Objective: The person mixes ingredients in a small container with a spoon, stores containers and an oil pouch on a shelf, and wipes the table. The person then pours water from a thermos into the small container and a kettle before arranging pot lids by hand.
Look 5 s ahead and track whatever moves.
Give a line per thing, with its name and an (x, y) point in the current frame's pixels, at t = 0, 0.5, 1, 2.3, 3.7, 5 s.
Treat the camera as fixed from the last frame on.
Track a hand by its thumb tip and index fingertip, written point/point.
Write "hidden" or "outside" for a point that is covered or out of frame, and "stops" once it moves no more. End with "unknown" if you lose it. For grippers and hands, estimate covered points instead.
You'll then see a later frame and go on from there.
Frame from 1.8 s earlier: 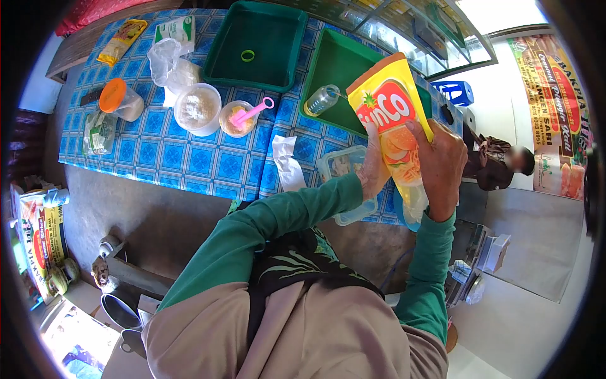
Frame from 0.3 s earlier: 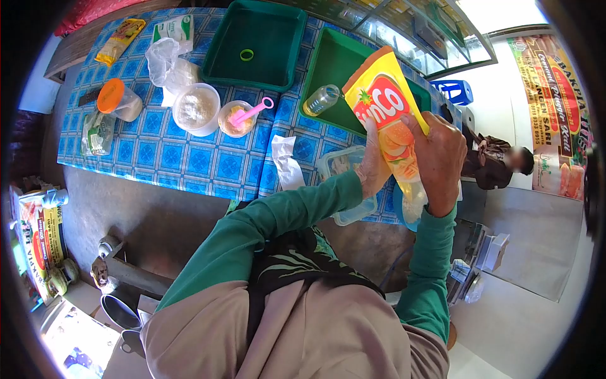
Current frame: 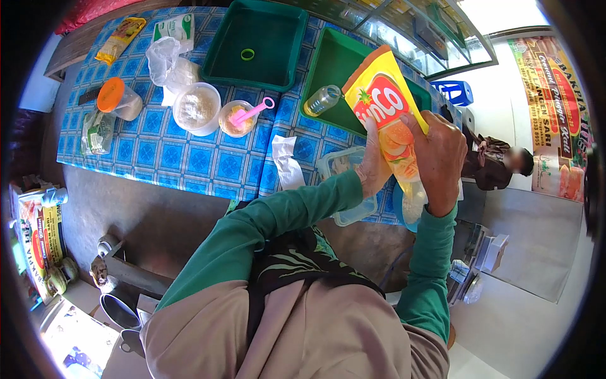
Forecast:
yellow SunCo oil pouch: (390, 123) (389, 122) (388, 121) (383, 125) (382, 127) (381, 138)
left hand: (365, 116)/(405, 116) (364, 115)/(403, 115) (363, 114)/(402, 114) (360, 116)/(393, 119) (360, 117)/(392, 121) (359, 118)/(388, 127)
right hand: (405, 116)/(423, 122) (404, 115)/(421, 121) (402, 112)/(421, 122) (399, 121)/(413, 133) (398, 124)/(411, 137) (399, 141)/(409, 154)

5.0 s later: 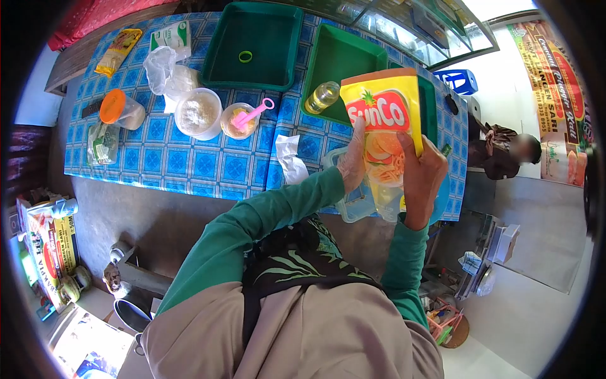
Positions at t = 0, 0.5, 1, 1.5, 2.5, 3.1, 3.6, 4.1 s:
yellow SunCo oil pouch: (383, 133) (410, 170) (372, 178) (375, 178) (367, 174) (371, 169) (364, 174) (389, 269)
clear rectangular plastic container: (352, 185) (352, 185) (352, 185) (352, 185) (351, 186) (352, 184) (342, 183) (375, 258)
left hand: (359, 114)/(390, 121) (384, 126)/(404, 141) (334, 114)/(345, 121) (291, 163)/(275, 150) (342, 173)/(336, 164) (342, 173)/(337, 169) (334, 160)/(333, 165) (329, 174)/(322, 165)
right hand: (401, 135)/(412, 148) (418, 202)/(422, 195) (373, 200)/(384, 189) (378, 220)/(394, 215) (372, 212)/(375, 206) (376, 212)/(386, 203) (372, 202)/(367, 195) (388, 287)/(384, 282)

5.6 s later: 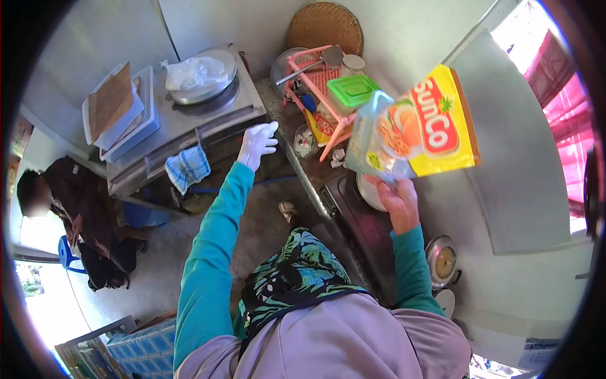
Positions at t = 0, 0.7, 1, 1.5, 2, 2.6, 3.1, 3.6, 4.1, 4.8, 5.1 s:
yellow SunCo oil pouch: (424, 128) (367, 39) (358, 37) (345, 34) (315, 43) (319, 38) (338, 34) (338, 34) (338, 34) (338, 34) hidden
clear rectangular plastic container: (376, 142) (341, 64) (336, 59) (320, 47) (327, 62) (324, 59) (330, 55) (330, 55) (330, 55) (330, 55) hidden
metal spatula: (314, 64) (317, 57) hidden hidden hidden hidden (267, 76) (272, 78) (295, 62) (293, 61) hidden
small jar with white lid: (352, 66) (352, 66) (352, 66) (352, 66) (352, 66) (352, 66) (350, 64) (374, 55) (298, 118) hidden hidden
left hand: (273, 123)/(272, 126) (311, 70)/(309, 67) (313, 69)/(313, 69) (316, 46)/(319, 47) (308, 51)/(304, 48) (304, 52)/(301, 49) (311, 55)/(307, 53) (317, 54)/(317, 53) (288, 46)/(287, 42) (312, 316)/(320, 314) (337, 297)/(345, 294)
right hand: (393, 167)/(385, 158) (361, 77)/(354, 77) (353, 74)/(349, 74) (326, 63)/(328, 63) (318, 73)/(320, 75) (321, 63)/(314, 71) (344, 59)/(351, 45) (368, 51)/(373, 32) (302, 112)/(292, 89) (295, 121)/(288, 113) (269, 137)/(262, 131)

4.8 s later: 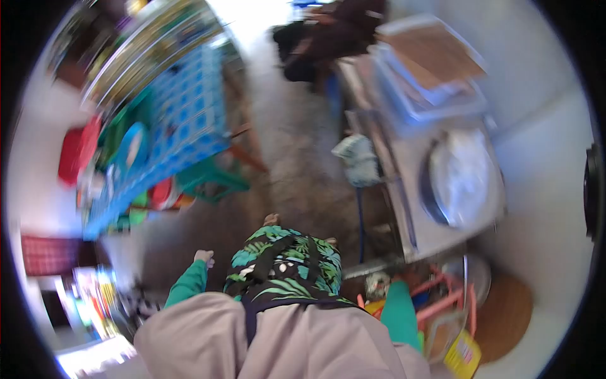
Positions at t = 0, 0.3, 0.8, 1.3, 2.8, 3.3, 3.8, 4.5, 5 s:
left hand: (212, 252)/(212, 259) (226, 275)/(227, 281) (203, 273)/(206, 273) (165, 257)/(170, 256) (93, 216)/(96, 215) (101, 246)/(105, 245) (104, 245)/(109, 245) (108, 248)/(112, 248) (127, 271)/(129, 274)
right hand: (402, 276)/(413, 269) (393, 246)/(401, 239) (287, 220)/(286, 216) (124, 201)/(123, 198) (89, 188)/(85, 184) (83, 178)/(84, 178) (92, 167)/(91, 164) (94, 173)/(95, 171) (79, 216)/(80, 218)

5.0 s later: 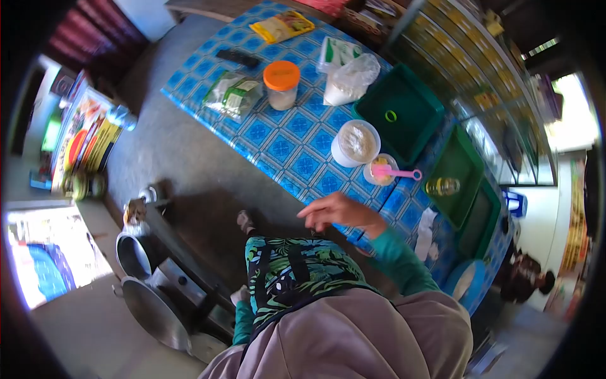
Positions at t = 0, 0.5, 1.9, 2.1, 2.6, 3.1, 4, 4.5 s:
pale blue thermos: (122, 117) (122, 117) (127, 113) (132, 115) (134, 119) (113, 122) (161, 177) (217, 220)
pale blue thermos cap: hidden hidden (112, 107) (117, 110) (114, 125) (97, 124) (124, 146) (178, 189)
left hand: (247, 289)/(246, 292) (152, 222)/(155, 224) (127, 169)/(132, 171) (139, 164)/(144, 166) (109, 146)/(112, 148) (94, 120)/(88, 124) (117, 142)/(123, 152) (160, 192)/(191, 200)
right hand: (312, 216)/(303, 214) (180, 156)/(181, 162) (120, 100)/(121, 99) (122, 105)/(122, 104) (119, 115)/(120, 113) (100, 115)/(99, 115) (117, 162)/(116, 164) (175, 221)/(175, 225)

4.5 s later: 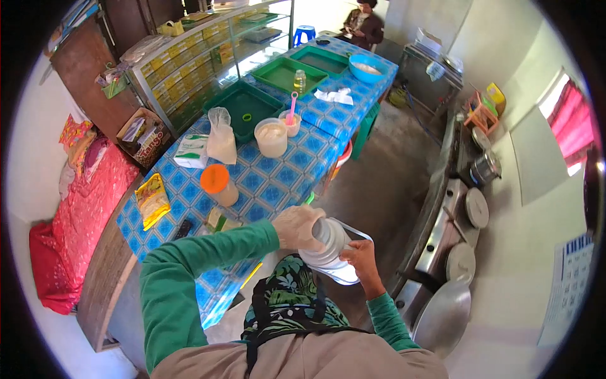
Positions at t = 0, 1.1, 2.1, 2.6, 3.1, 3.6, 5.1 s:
pale blue thermos: (333, 252) (334, 112) (330, 124) (330, 122) (322, 98) stops
pale blue thermos cap: (313, 230) (274, 143) (256, 175) stops
left hand: (318, 247)/(322, 218) (283, 143)/(279, 130) (319, 132)/(299, 115) (319, 127)/(298, 116) (268, 152)/(266, 152) (306, 96)/(299, 96) (309, 110)/(301, 113)
right hand: (342, 254)/(345, 254) (353, 118)/(349, 122) (349, 126)/(350, 128) (348, 124)/(347, 126) (329, 101)/(329, 98) (325, 97)/(327, 95) (321, 100)/(325, 95)

